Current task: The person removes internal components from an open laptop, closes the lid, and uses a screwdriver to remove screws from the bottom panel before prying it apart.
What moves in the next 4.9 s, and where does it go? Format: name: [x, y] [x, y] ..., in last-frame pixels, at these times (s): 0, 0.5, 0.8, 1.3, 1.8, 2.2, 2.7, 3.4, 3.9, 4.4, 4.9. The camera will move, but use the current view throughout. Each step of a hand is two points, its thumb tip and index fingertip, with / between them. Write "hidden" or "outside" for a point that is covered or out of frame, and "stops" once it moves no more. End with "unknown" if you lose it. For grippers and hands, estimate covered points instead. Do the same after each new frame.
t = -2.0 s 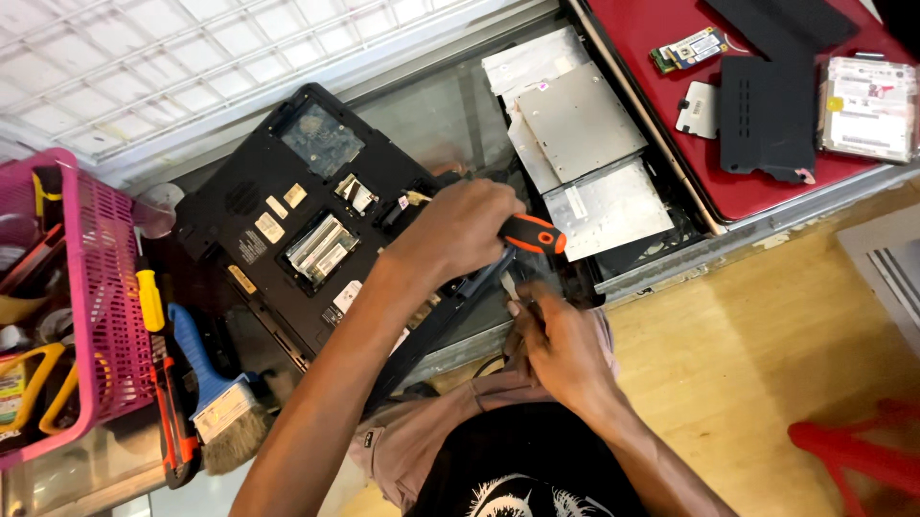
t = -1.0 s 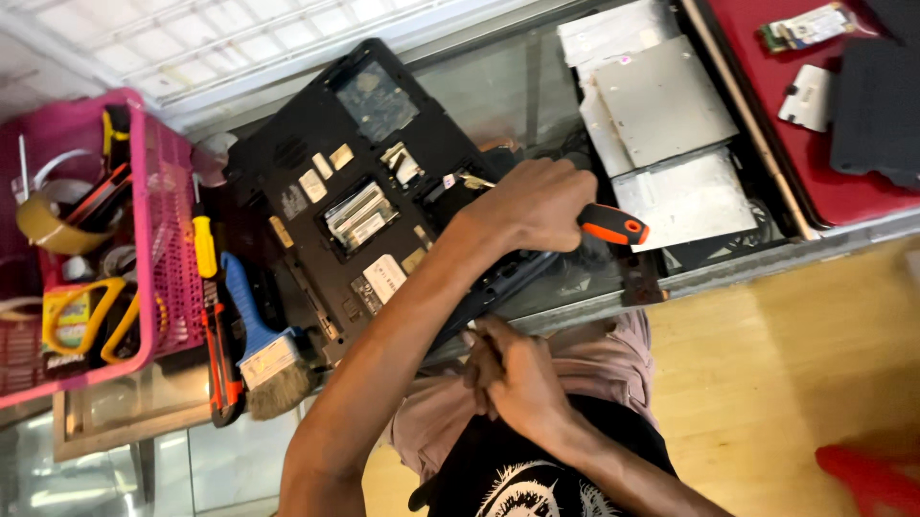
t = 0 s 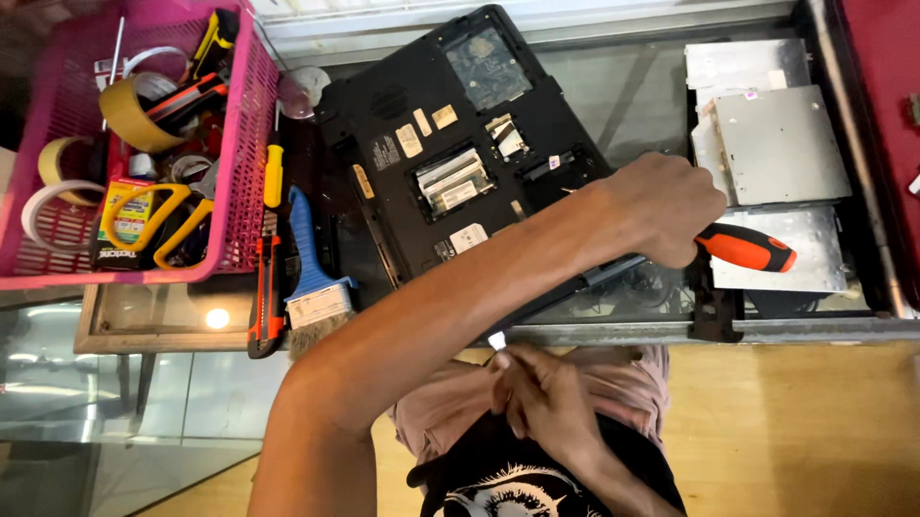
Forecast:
orange and black screwdriver: [704, 237] [715, 233] [723, 228] [731, 223] [726, 227] [734, 224] [730, 222] [640, 135] [303, 345] [315, 355] [358, 354]
flat metal pry tool: [499, 343] [497, 387] [494, 355] [495, 356] [499, 358] [497, 359] [497, 371] [498, 387] stops
left hand: [671, 235]/[683, 231] [682, 224]/[697, 226] [688, 219]/[697, 225] [689, 221]/[694, 223] [698, 230]/[682, 227] [703, 232]/[696, 225] [704, 231]/[699, 220] [670, 174]/[669, 172] [351, 335]/[355, 352] [363, 338]/[368, 360] [405, 339]/[403, 359]
right hand: [501, 358]/[494, 376] [482, 358]/[480, 384] [490, 362]/[491, 390] [493, 371]/[496, 401] [499, 372]/[503, 406] [497, 370]/[500, 403] [491, 364]/[500, 401] [490, 365]/[490, 401] stops

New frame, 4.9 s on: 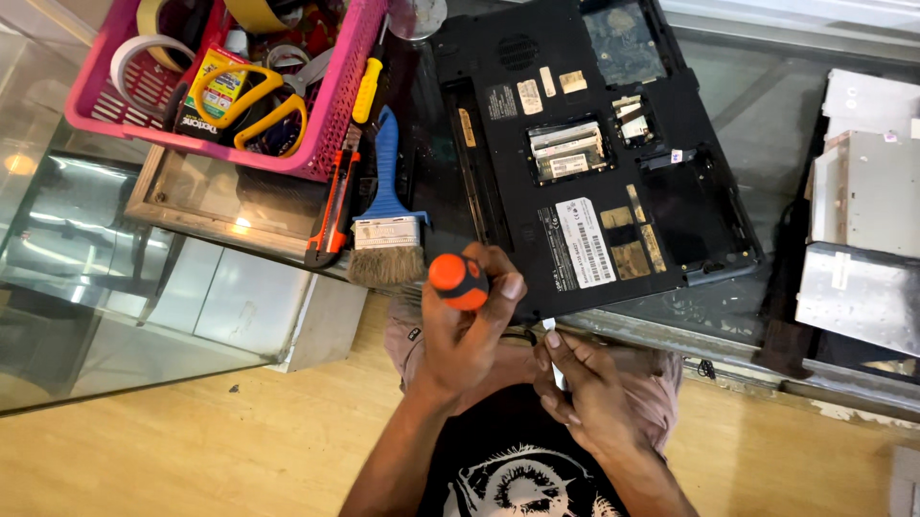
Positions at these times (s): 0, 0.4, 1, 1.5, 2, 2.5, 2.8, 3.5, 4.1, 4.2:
orange and black screwdriver: [460, 283] [481, 290] [477, 271] [462, 247] [494, 294] [465, 265] [544, 327] [459, 285] [490, 343] [489, 342]
left hand: [516, 280]/[502, 300] [532, 284]/[511, 303] [530, 276]/[512, 293] [500, 266]/[467, 197] [536, 292]/[481, 232] [499, 268]/[454, 200] [523, 319]/[553, 273] [465, 293]/[454, 240] [514, 334]/[501, 277] [512, 333]/[493, 282]

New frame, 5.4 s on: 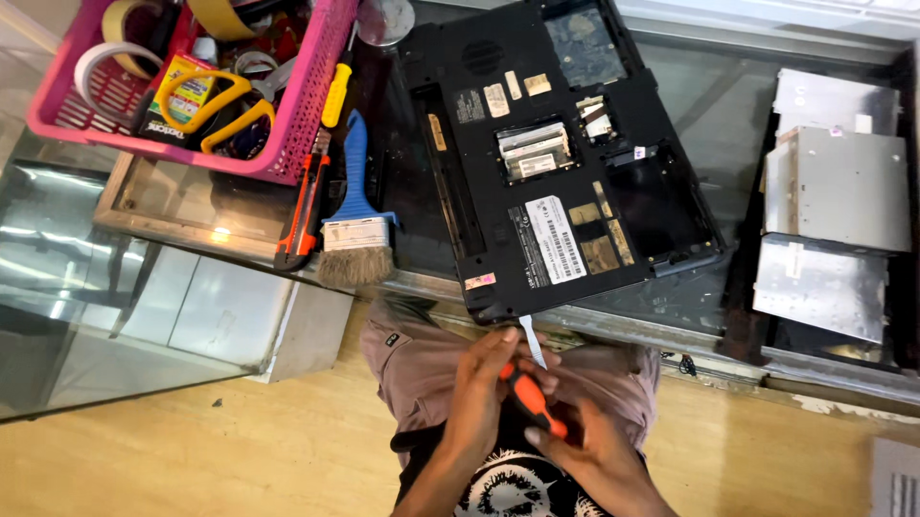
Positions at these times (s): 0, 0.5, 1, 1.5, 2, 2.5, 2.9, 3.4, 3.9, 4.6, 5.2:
orange and black screwdriver: [538, 405] [705, 207] [653, 142] [670, 228] [702, 219] [658, 169] [441, 170] [429, 112] [376, 124] [382, 178] [396, 209]
flat metal pry tool: [533, 342] [520, 329] [476, 318] [438, 314] [450, 279] [448, 286] [449, 300] [445, 297] stops
black laptop: [551, 154] [551, 154] [533, 151] [564, 185] [574, 172] [543, 173] [558, 179] stops
left hand: [519, 333]/[546, 339] [517, 337]/[512, 336] [470, 333]/[459, 317] [430, 321]/[428, 302] [444, 282]/[445, 297] [449, 294]/[433, 304] [444, 321]/[450, 338] [427, 326]/[436, 334] [429, 320]/[422, 344] stops
right hand: [529, 432]/[528, 386] [669, 217]/[705, 255] [647, 168]/[670, 162] [664, 251]/[694, 258] [688, 241]/[715, 277] [620, 190]/[645, 194] [431, 197]/[471, 198] [422, 147]/[411, 143] [372, 161]/[350, 42] [378, 208]/[366, 174] [414, 198]/[426, 187]

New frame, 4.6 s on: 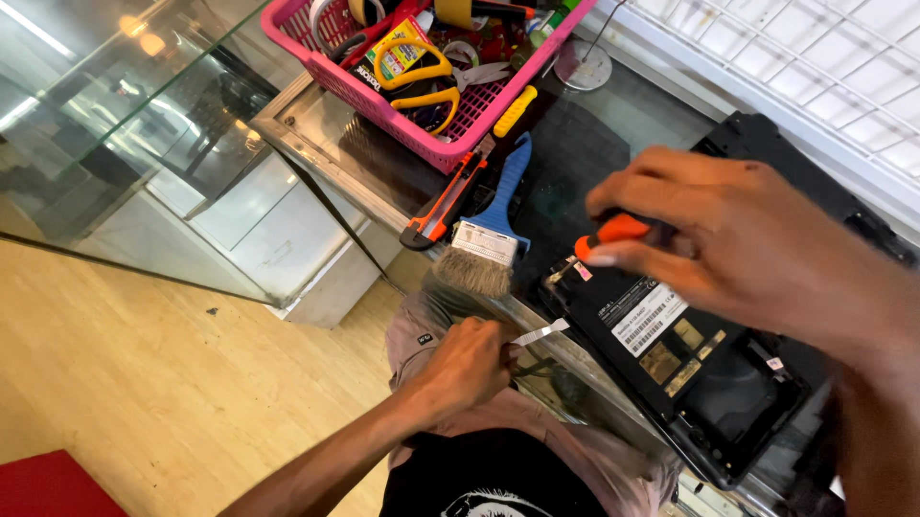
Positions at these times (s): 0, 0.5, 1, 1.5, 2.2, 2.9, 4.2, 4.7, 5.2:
orange and black screwdriver: [611, 234] [583, 258] [581, 250] [586, 246] [582, 250] [604, 247] [594, 246] [593, 241] [586, 235]
right hand: [599, 260]/[588, 221] [608, 256]/[622, 252] [664, 248]/[574, 249] [657, 253]/[584, 241] [617, 232]/[584, 232] [634, 225]/[623, 202] [596, 231]/[566, 200] [645, 233]/[569, 222] [611, 233]/[589, 227]

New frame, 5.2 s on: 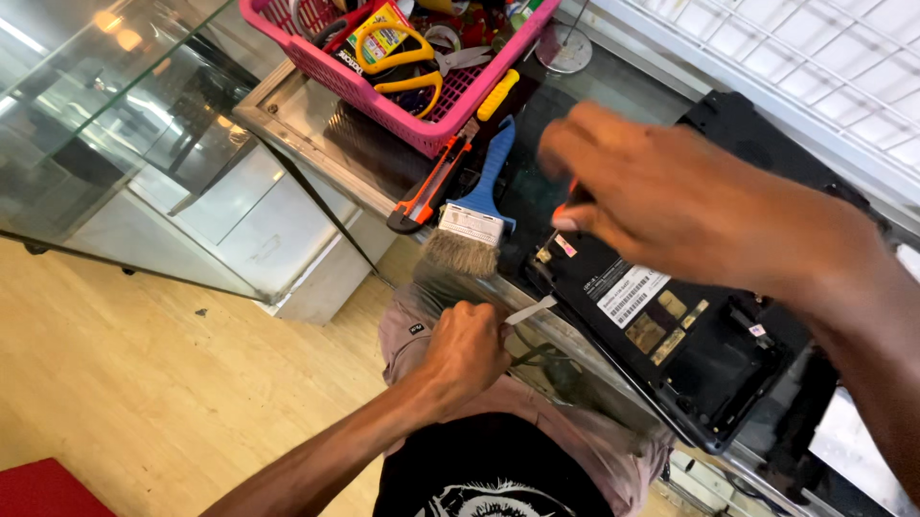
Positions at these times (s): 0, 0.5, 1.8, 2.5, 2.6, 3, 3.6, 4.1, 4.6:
orange and black screwdriver: [569, 208] [574, 218] [575, 220] [573, 219] [569, 226] [655, 143] [728, 466] [614, 438] hidden
flat metal pry tool: [526, 312] [527, 313] [528, 314] [527, 309] [528, 313] [528, 315] [537, 317] [522, 332] [541, 315]
left hand: [485, 344]/[490, 348] [487, 344]/[487, 352] [491, 355]/[501, 336] [489, 350]/[492, 343] [490, 354]/[492, 340] [495, 343]/[510, 351] [536, 327]/[533, 354] [522, 320]/[523, 343] [543, 316]/[523, 358]
right hand: [593, 205]/[571, 201] [571, 192]/[582, 178] [607, 221]/[550, 198] [578, 197]/[581, 186] [588, 210]/[542, 204] [649, 170]/[663, 132] [709, 449]/[722, 438] [565, 387]/[556, 398] [549, 393]/[540, 398]

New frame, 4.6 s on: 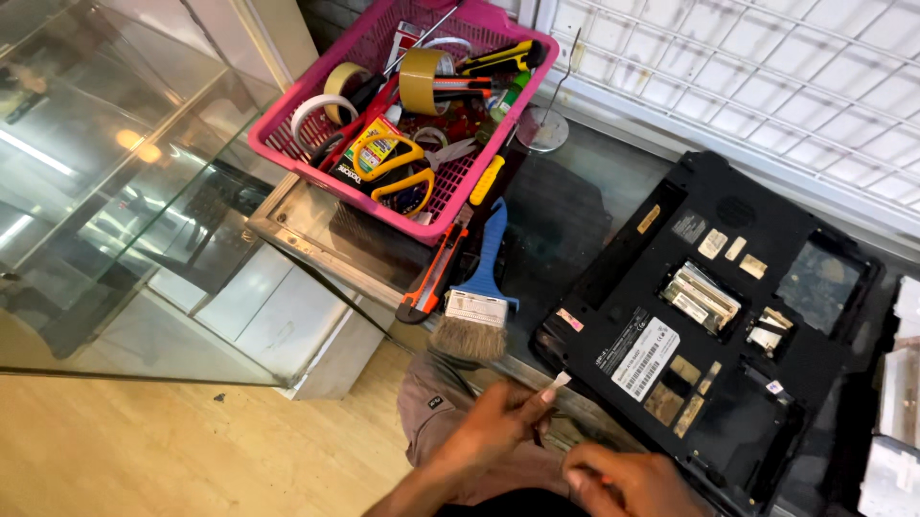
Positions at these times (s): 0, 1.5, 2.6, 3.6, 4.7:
orange and black screwdriver: hidden [630, 381] [632, 384] [697, 403] [603, 323]
flat metal pry tool: [553, 386] [557, 384] [549, 419] [565, 389] [563, 390]
left hand: [555, 387]/[541, 433] [555, 389]/[542, 424] [574, 403]/[578, 432] [564, 411]/[546, 436] [560, 392]/[553, 423]
right hand: [573, 469]/[564, 475] [541, 331]/[539, 324] [557, 325]/[548, 324] [617, 334]/[594, 300] [582, 236]/[576, 248]

